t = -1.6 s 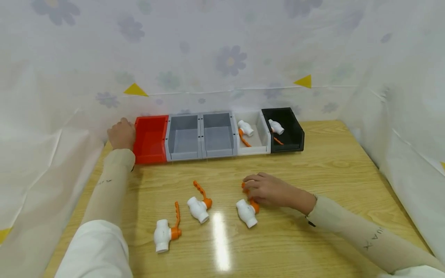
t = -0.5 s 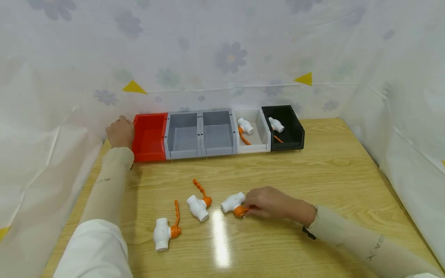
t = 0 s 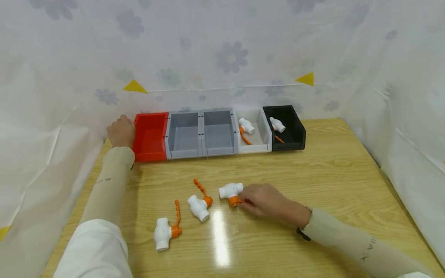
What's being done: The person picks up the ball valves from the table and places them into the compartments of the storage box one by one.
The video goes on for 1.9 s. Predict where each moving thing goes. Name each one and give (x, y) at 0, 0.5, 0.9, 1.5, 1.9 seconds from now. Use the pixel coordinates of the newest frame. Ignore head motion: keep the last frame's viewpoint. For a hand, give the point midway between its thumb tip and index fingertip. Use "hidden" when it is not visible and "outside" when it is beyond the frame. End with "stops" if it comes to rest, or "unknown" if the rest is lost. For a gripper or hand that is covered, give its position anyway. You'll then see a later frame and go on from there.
white ball valve with orange handle: (232, 192) (232, 163) (224, 142) (216, 125) (216, 122)
right hand: (243, 204) (238, 178) (227, 156) (219, 138) (218, 135)

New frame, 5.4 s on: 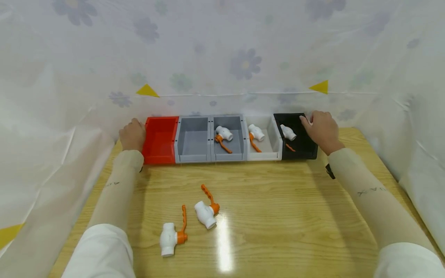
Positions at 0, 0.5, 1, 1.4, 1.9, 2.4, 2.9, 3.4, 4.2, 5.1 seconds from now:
white ball valve with orange handle: (207, 213) (207, 213) (207, 213) (207, 213) (207, 213) (207, 213) (207, 212) (206, 211) (212, 206) (200, 152)
left hand: (140, 127) (140, 126) (141, 125) (150, 121) (185, 173) (205, 191) (212, 197) (210, 199) (205, 200) (190, 156)

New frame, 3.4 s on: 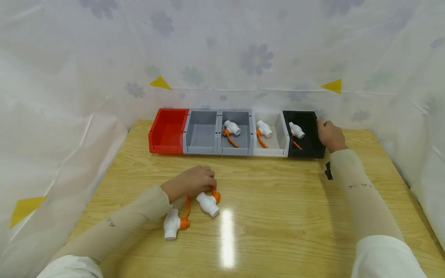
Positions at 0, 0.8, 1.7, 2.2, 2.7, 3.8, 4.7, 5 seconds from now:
white ball valve with orange handle: (209, 202) (216, 198) (207, 145) (203, 127) (208, 128) (204, 126) stops
left hand: (214, 191) (209, 191) (197, 149) (195, 131) (202, 130) (204, 134) stops

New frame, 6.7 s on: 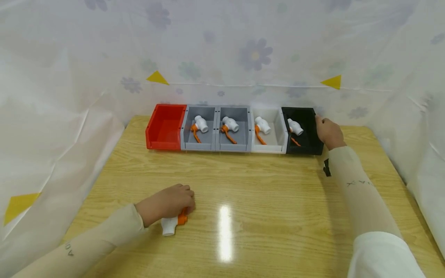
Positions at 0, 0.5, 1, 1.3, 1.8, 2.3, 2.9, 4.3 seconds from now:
white ball valve with orange handle: (172, 222) (174, 223) (187, 221) (194, 216) (202, 197) (193, 164) (171, 132) (171, 124)
left hand: (185, 210) (178, 208) (185, 209) (190, 205) (193, 193) (181, 167) (161, 139) (165, 128)

